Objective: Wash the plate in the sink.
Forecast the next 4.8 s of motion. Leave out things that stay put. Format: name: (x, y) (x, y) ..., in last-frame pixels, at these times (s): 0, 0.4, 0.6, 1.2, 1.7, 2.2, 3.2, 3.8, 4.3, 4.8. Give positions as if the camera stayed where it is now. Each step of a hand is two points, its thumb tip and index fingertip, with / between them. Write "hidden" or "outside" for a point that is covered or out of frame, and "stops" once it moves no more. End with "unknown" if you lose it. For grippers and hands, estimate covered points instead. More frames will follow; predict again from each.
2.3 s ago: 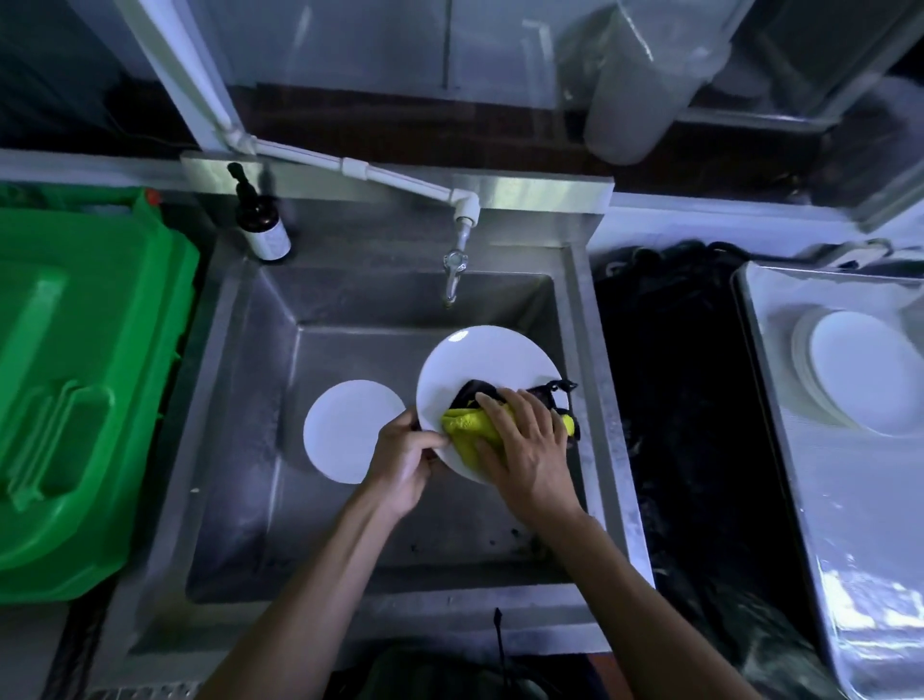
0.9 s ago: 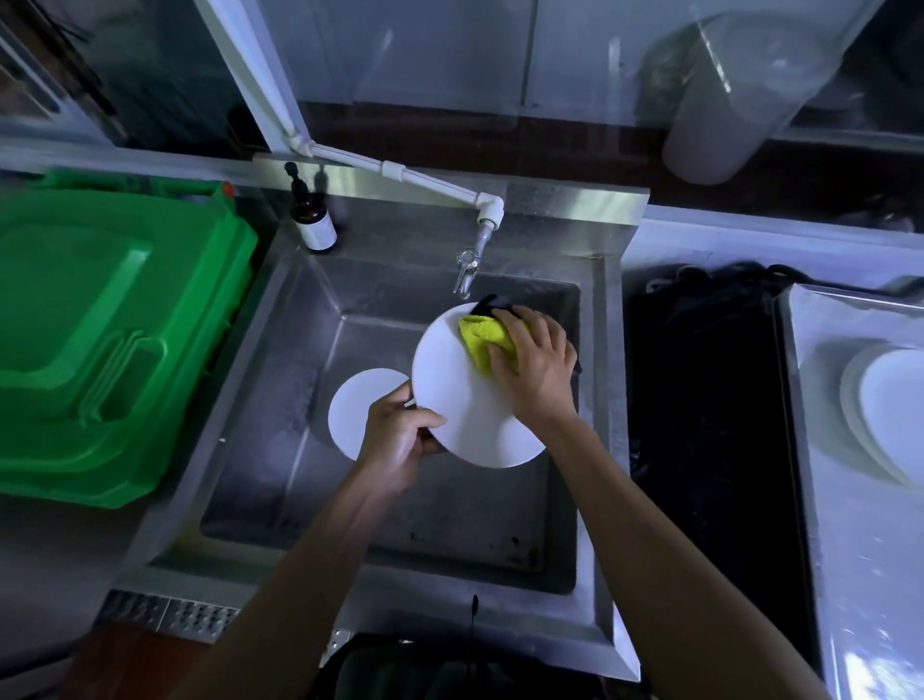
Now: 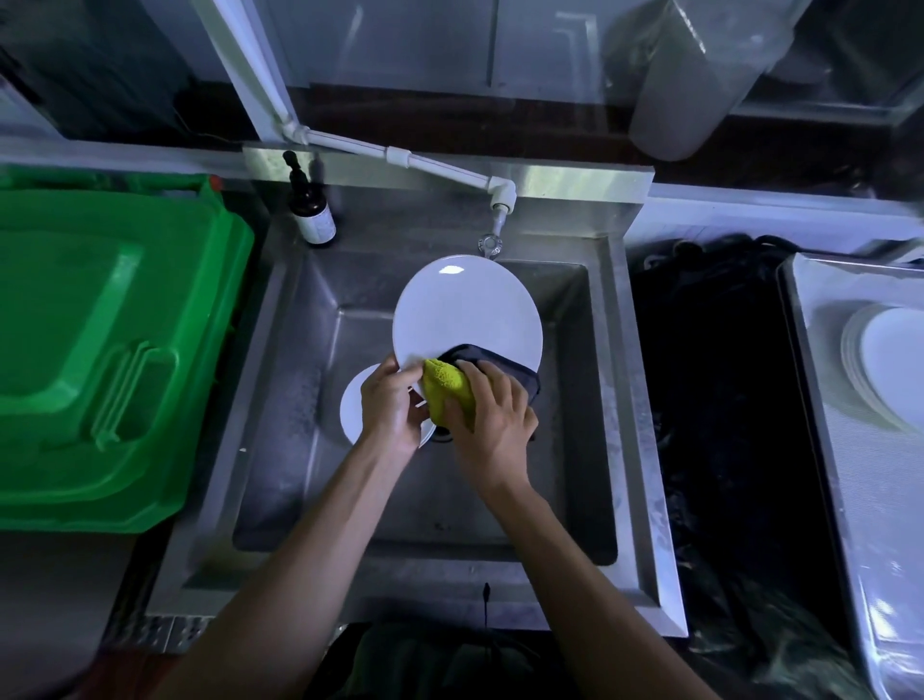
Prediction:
white round plate: (468, 332) (468, 345) (479, 362) (544, 400) (550, 401) (529, 387) (493, 367) (492, 371) (493, 378) (500, 390)
yellow and black cloth: (465, 384) (493, 377) (513, 357) (526, 347) (519, 376) (529, 330) (517, 406) (544, 367) (546, 351) (527, 362)
left hand: (427, 368)/(429, 349) (429, 376)/(430, 359) (439, 392)/(444, 372) (504, 425)/(507, 396) (504, 441)/(512, 412) (501, 424)/(499, 390) (462, 403)/(457, 381) (450, 417)/(450, 387) (449, 394)/(461, 371) (452, 383)/(485, 368)
right hand: (452, 396)/(464, 363) (489, 393)/(502, 359) (513, 371)/(526, 336) (518, 360)/(527, 320) (512, 393)/(509, 352) (533, 345)/(540, 310) (512, 424)/(520, 387) (539, 383)/(563, 341) (542, 367)/(553, 316) (541, 375)/(533, 336)

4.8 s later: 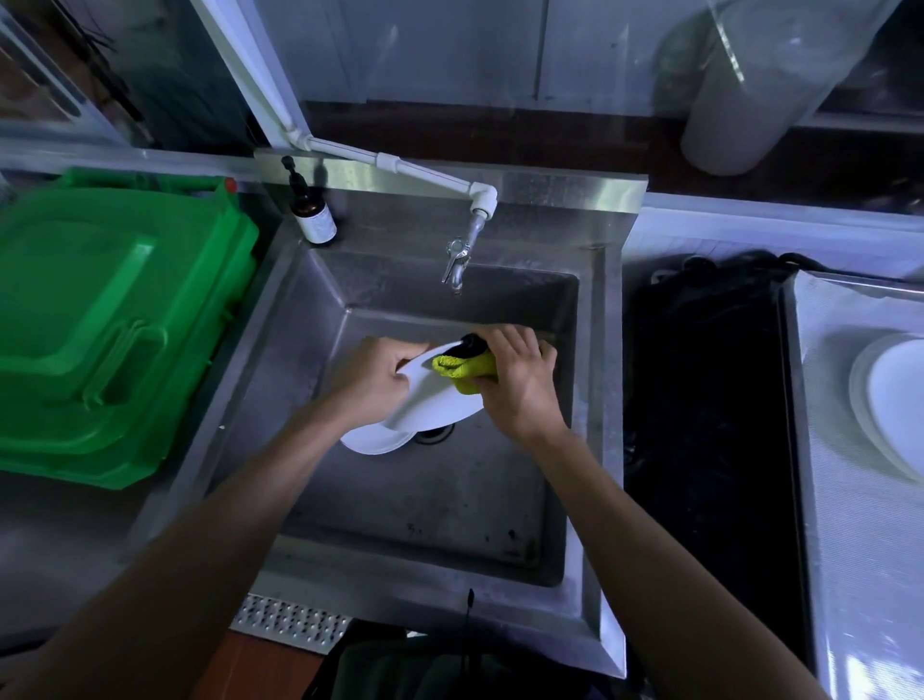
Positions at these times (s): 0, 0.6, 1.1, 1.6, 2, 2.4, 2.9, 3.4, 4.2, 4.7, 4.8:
white round plate: (437, 390) (454, 380) (461, 385) (436, 387) (420, 393) (430, 384) (440, 373) (444, 384) (464, 411) stops
yellow and black cloth: (466, 364) (494, 377) (495, 397) (492, 425) (459, 414) (441, 416) (456, 414) (489, 394) (493, 357) (447, 376) (444, 386)
left hand: (391, 378)/(428, 367) (398, 411)/(422, 401) (419, 388)/(435, 396) (404, 391)/(405, 384) (409, 400)/(406, 389) (412, 399)/(417, 386) (412, 394)/(422, 382) (412, 409)/(422, 390) (429, 438)/(441, 416) (442, 433)/(449, 417) (437, 442)/(446, 422)
right hand: (481, 378)/(474, 339) (514, 392)/(508, 355) (511, 408)/(506, 370) (507, 448)/(491, 390) (470, 430)/(464, 374) (443, 431)/(446, 389) (446, 430)/(459, 391) (486, 396)/(500, 372) (489, 357)/(492, 328) (440, 392)/(435, 355) (436, 403)/(431, 364)

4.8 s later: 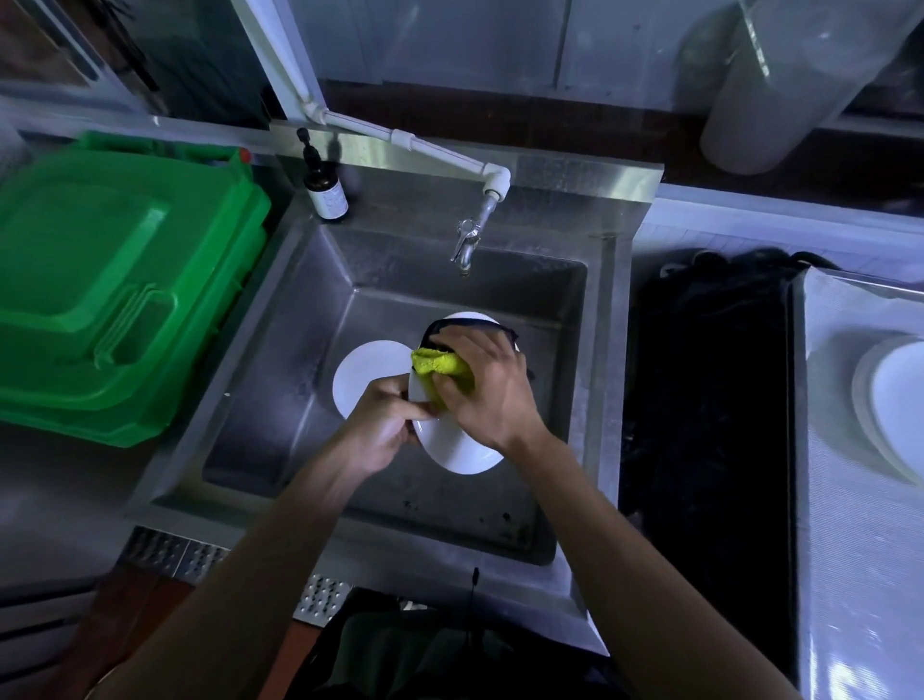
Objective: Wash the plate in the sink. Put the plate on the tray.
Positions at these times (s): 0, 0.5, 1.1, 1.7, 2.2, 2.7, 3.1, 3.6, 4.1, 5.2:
white round plate: (463, 393) (459, 393) (444, 372) (432, 355) (398, 330) (397, 342) (396, 351) (422, 346) (512, 333) outside
yellow and black cloth: (448, 359) (461, 336) (458, 363) (429, 379) (443, 347) (430, 313) (386, 303) (411, 332) (515, 391) outside
left hand: (438, 416)/(447, 398) (434, 413)/(440, 386) (415, 376)/(429, 365) (401, 352)/(413, 346) (343, 331)/(358, 317) (333, 344)/(356, 340) (338, 345)/(359, 338) (387, 339)/(394, 340) (455, 338)/(432, 334) outside
right hand: (439, 375)/(436, 338) (455, 336)/(463, 308) (450, 367)/(457, 338) (415, 390)/(428, 357) (436, 353)/(452, 323) (423, 318)/(440, 290) (376, 308)/(393, 278) (398, 338)/(414, 314) (505, 394)/(526, 362) outside

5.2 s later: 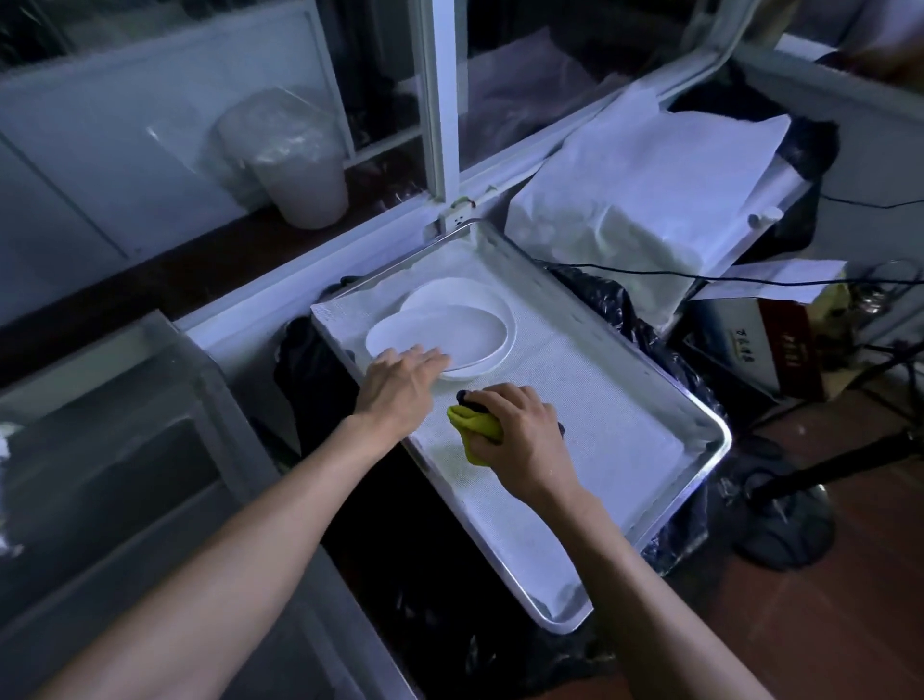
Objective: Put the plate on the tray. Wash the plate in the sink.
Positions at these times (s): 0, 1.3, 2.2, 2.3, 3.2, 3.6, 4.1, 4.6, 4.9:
white round plate: (436, 336) (455, 327) (455, 327) hidden hidden hidden hidden hidden hidden
yellow and black cloth: (476, 424) (488, 409) (70, 632) (26, 675) outside outside outside outside outside
left hand: (412, 373)/(440, 359) (429, 395)/(446, 372) outside/(63, 692) outside outside outside outside outside outside
right hand: (467, 429)/(465, 397) (478, 415)/(477, 389) (67, 657)/(51, 617) (22, 699)/(4, 662) outside outside outside outside outside

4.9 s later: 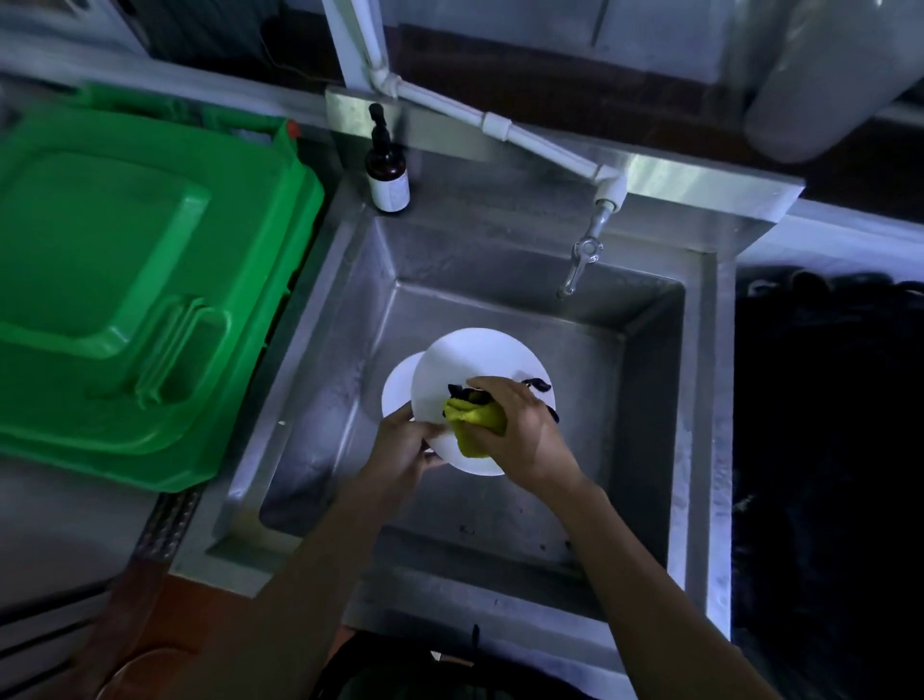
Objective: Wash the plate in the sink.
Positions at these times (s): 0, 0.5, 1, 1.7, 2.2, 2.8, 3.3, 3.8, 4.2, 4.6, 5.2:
yellow and black cloth: (476, 416) (525, 417) (557, 392) (488, 389) (488, 350) (526, 385) (502, 421) (528, 424) (555, 404) (554, 399) (540, 393)
white round plate: (482, 400) (515, 398) (542, 432) (526, 414) (516, 418) (497, 374) (498, 365) (492, 385) (494, 401) (493, 416) (487, 417)
left hand: (446, 432)/(448, 398) (479, 444)/(488, 409) (509, 476)/(510, 437) (480, 453)/(493, 422) (466, 453)/(480, 414) (463, 397)/(460, 381) (455, 384)/(462, 376) (453, 408)/(454, 393) (459, 424)/(456, 406) (453, 437)/(460, 419) (453, 414)/(485, 403)
right hand: (468, 427)/(470, 384) (517, 433)/(529, 400) (565, 402)/(576, 371) (490, 406)/(488, 361) (489, 361)/(496, 324) (525, 401)/(535, 366) (484, 434)/(496, 401) (517, 441)/(546, 400) (546, 418)/(578, 381) (547, 413)/(577, 371) (534, 406)/(552, 360)

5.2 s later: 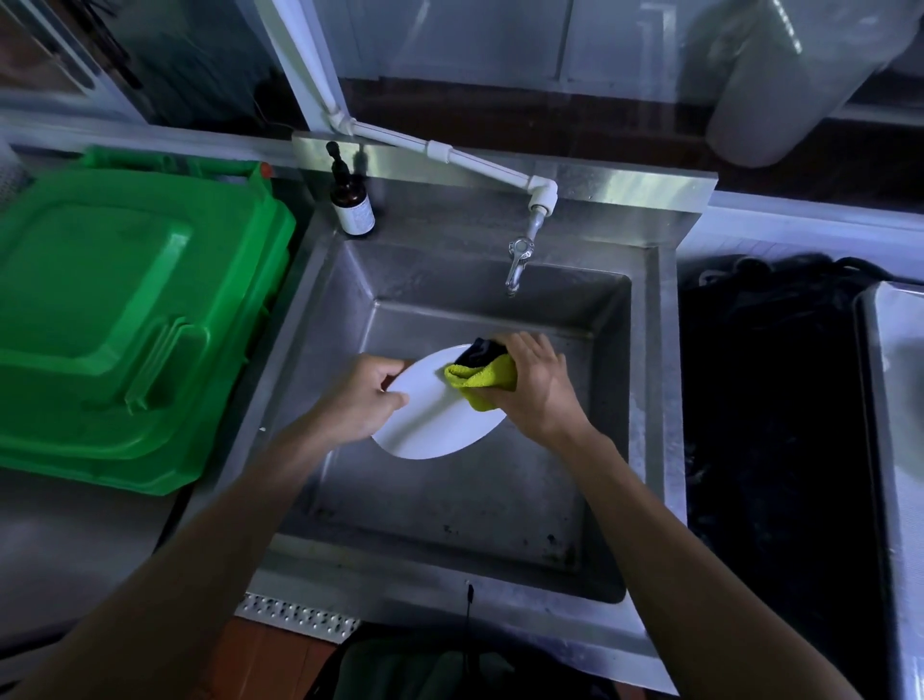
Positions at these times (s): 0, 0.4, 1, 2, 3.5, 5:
yellow and black cloth: (481, 374) (471, 385) (495, 392) (495, 421) (481, 403) (478, 369)
white round plate: (440, 403) (442, 403) (448, 383) (430, 384) (461, 382) (491, 420)
left hand: (404, 399)/(429, 385) (413, 389)/(456, 357) (398, 412)/(402, 388) (406, 383)/(402, 376) (433, 395)/(440, 376) (472, 426)/(478, 406)
right hand: (475, 385)/(490, 344) (480, 403)/(477, 362) (488, 390)/(504, 369) (493, 432)/(500, 388) (465, 412)/(482, 382) (463, 379)/(470, 348)

